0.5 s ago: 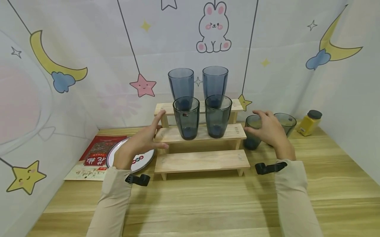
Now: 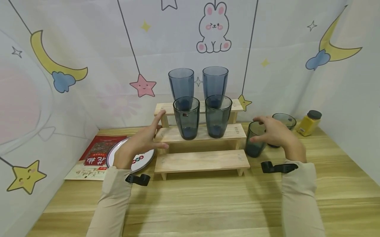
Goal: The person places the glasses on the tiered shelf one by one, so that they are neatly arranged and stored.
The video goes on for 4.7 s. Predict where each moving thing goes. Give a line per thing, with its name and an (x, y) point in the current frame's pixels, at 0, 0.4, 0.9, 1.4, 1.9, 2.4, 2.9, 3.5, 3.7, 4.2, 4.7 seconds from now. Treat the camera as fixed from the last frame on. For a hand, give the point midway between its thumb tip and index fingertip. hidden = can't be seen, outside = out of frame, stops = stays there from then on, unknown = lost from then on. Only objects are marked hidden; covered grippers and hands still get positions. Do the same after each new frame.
smoky gray-green glass tumbler: (256, 139) (259, 143) (261, 142) (255, 144) (238, 150) (222, 152) (205, 152) (192, 152) (191, 151) stops
right hand: (246, 129) (249, 133) (252, 132) (245, 134) (226, 142) (211, 147) (194, 145) (183, 143) (181, 142) (181, 141) (190, 141)

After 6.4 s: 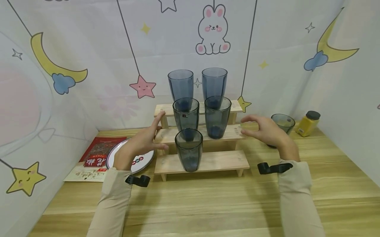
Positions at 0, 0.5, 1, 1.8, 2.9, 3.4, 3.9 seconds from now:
smoky gray-green glass tumbler: (281, 128) (281, 128) (281, 128) (272, 136) (261, 146) (258, 143) (254, 143)
right hand: (237, 126) (254, 119) (267, 117) (263, 122) (249, 135) (243, 133) (237, 135)

